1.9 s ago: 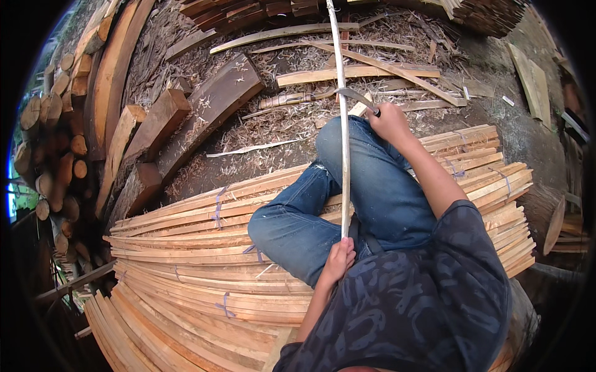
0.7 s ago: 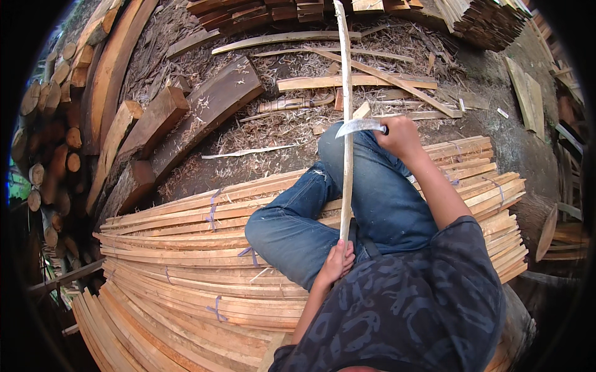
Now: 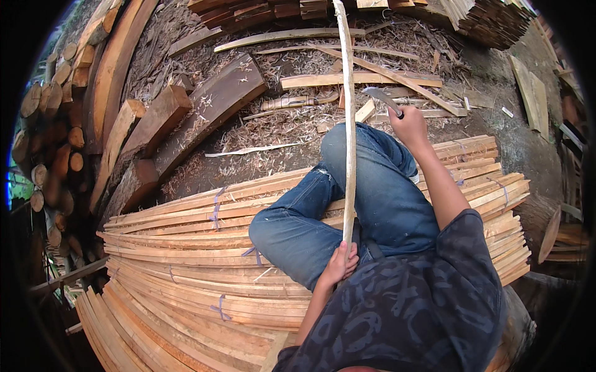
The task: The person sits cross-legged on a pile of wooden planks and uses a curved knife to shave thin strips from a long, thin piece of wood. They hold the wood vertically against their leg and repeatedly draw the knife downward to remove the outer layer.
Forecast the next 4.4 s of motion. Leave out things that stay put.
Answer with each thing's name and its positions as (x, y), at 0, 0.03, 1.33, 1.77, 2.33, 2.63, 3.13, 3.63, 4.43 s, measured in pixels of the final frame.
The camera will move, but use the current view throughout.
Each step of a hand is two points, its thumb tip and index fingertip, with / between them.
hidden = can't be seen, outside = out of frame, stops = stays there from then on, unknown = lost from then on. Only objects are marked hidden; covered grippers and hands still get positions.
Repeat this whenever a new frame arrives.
long thin wooden strip: (350, 128) (353, 127) (348, 125) (362, 122) (362, 123) (364, 120) (363, 121) (360, 117) (373, 118)
curved knife: (387, 101) (390, 113) (377, 53) (387, 116) (404, 64) (386, 134) (398, 70) (386, 87) (407, 88)
left hand: (344, 239)/(351, 258) (343, 239)/(350, 258) (347, 237)/(352, 256) (352, 242)/(352, 259) (353, 240)/(353, 254) (353, 244)/(353, 257) (352, 241)/(353, 256) (354, 238)/(354, 257) (357, 242)/(357, 248)
right hand: (391, 111)/(396, 115) (390, 122)/(395, 126) (387, 70)/(392, 73) (384, 127)/(389, 129) (413, 81)/(418, 84) (397, 138)/(402, 138) (406, 85)/(411, 88) (397, 94)/(402, 96) (422, 94)/(428, 96)

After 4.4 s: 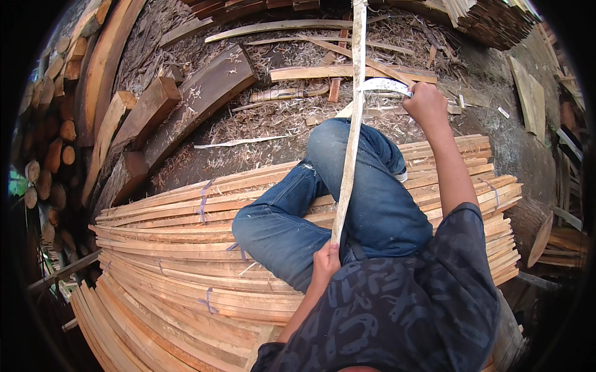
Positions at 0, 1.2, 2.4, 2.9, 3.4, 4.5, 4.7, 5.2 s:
long thin wooden strip: (357, 116) (356, 114) (359, 117) (350, 117) (359, 114) (345, 120) (358, 121) (361, 113)
curved knife: (393, 86) (372, 134) (379, 141) (383, 94) (401, 84) (363, 111) (411, 79) (379, 117)
left hand: (337, 242)/(338, 247) (340, 238)/(339, 237) (340, 242)/(342, 254) (337, 241)/(337, 253) (342, 241)/(340, 253) (339, 238)/(336, 247) (340, 244)/(337, 254) (326, 234)/(332, 253)
right hand: (409, 93)/(415, 95) (390, 135)/(392, 131) (386, 142)/(390, 140) (388, 105)/(393, 108) (387, 83)/(387, 94) (373, 116)/(379, 112) (408, 92)/(413, 98) (372, 131)/(377, 138)

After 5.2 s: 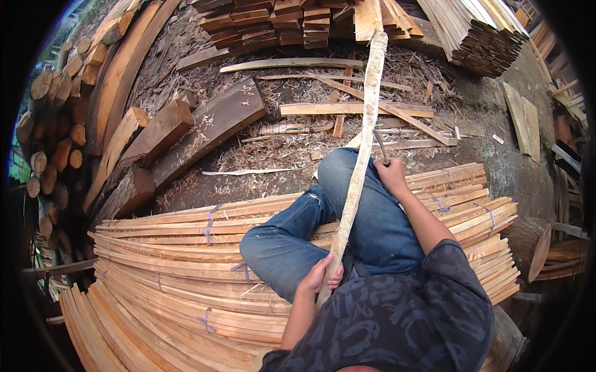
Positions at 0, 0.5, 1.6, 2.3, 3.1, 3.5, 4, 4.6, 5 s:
long thin wooden strip: (366, 144) (353, 168) (349, 203) (347, 207) (353, 212) (353, 213) (358, 218) (360, 213) (360, 210)
curved knife: (382, 149) (393, 148) (370, 182) (372, 182) (381, 191) (390, 176) (385, 194) (399, 168) (395, 175)
left hand: (331, 254)/(336, 272) (322, 258)/(330, 273) (340, 244)/(346, 263) (340, 238)/(349, 255) (344, 244)/(343, 261) (343, 243)/(339, 258) (351, 245)/(337, 252) unknown
right hand: (375, 161)/(379, 168) (389, 169)/(390, 167) (375, 190)/(396, 185) (376, 190)/(399, 186) (383, 199)/(400, 204) (395, 181)/(403, 207) (388, 206)/(407, 208) (397, 180)/(420, 176) (393, 188)/(415, 186)

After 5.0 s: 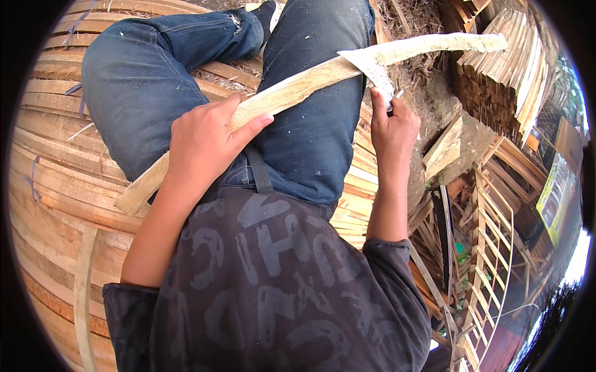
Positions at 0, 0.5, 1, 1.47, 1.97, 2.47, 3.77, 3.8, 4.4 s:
long thin wooden strip: (315, 78) (319, 74) (317, 72) (320, 65) (316, 61) (320, 62) (318, 60) (317, 60) (320, 56)
curved knife: (379, 78) (392, 72) (398, 73) (389, 82) (377, 80) (445, 96) (461, 110) (468, 117) (399, 74)
left hand: (270, 118)/(231, 121) (272, 118)/(234, 119) (272, 114)/(237, 112) (269, 110)/(248, 107) (262, 112)/(243, 112) (265, 111)/(245, 112) (264, 112)/(242, 112) (265, 112)/(243, 111) (267, 109)/(246, 108)
right hand: (368, 89)/(384, 110) (384, 83)/(396, 108) (389, 82)/(400, 104) (381, 100)/(374, 116) (376, 105)/(374, 111) (409, 93)/(412, 102) (428, 102)/(437, 106) (447, 105)/(454, 112) (376, 96)/(394, 88)

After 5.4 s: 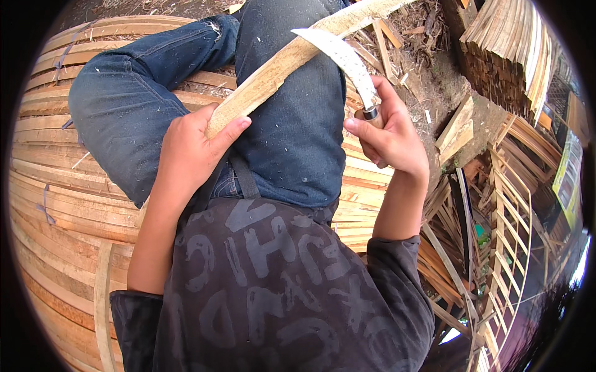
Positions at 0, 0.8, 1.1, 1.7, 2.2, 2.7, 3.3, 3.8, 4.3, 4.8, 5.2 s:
long thin wooden strip: (292, 56) (297, 53) (298, 52) (312, 39) (318, 39) (312, 43) (312, 40) (309, 47) (317, 34) (321, 44) (322, 48)
curved knife: (357, 73) (374, 56) (471, 91) (367, 51) (365, 40) (338, 64) (315, 62) (354, 49) (366, 31) (370, 44) (355, 48)
left hand: (247, 119)/(228, 119) (252, 117)/(232, 118) (243, 121)/(226, 121) (235, 136)/(221, 138) (243, 142)/(223, 145) (243, 139)/(222, 146) (244, 134)/(225, 142) (242, 140)/(224, 147) (249, 135)/(224, 137) (237, 149)/(237, 161) (236, 146)/(223, 157)
right hand: (345, 124)/(355, 93) (358, 93)/(383, 73) (446, 89)/(457, 94) (365, 80)/(370, 83) (370, 58)/(383, 77) (350, 72)/(373, 93) (319, 76)/(353, 88) (360, 65)/(372, 93) (363, 44)/(383, 65) (370, 57)/(377, 81) (365, 56)/(380, 81)

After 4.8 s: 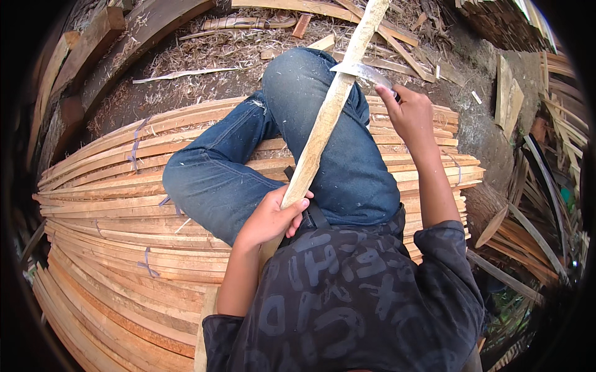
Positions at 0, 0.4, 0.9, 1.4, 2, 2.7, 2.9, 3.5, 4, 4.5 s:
long thin wooden strip: (336, 98) (339, 100) (337, 99) (341, 91) (338, 89) (327, 84) (329, 84) (329, 87) (333, 80) (331, 87)
curved knife: (372, 76) (362, 87) (351, 92) (438, 41) (389, 20) (364, 53) (386, 25) (348, 89) (384, 17) (357, 91)
left hand: (306, 197)/(309, 204) (306, 195)/(299, 205) (307, 202)/(301, 212) (304, 205)/(300, 214) (305, 201)/(298, 208) (303, 195)/(299, 199) (303, 195)/(298, 199) (300, 193)/(293, 202) (300, 194)/(295, 200) (293, 192)/(287, 197)
right hand: (376, 89)/(395, 103) (371, 92)/(396, 102) (356, 103)/(383, 109) (440, 49)/(444, 73) (388, 27)/(409, 41) (364, 61)/(390, 68) (372, 33)/(390, 48) (347, 100)/(378, 102) (378, 23)/(398, 37) (356, 101)/(381, 107)

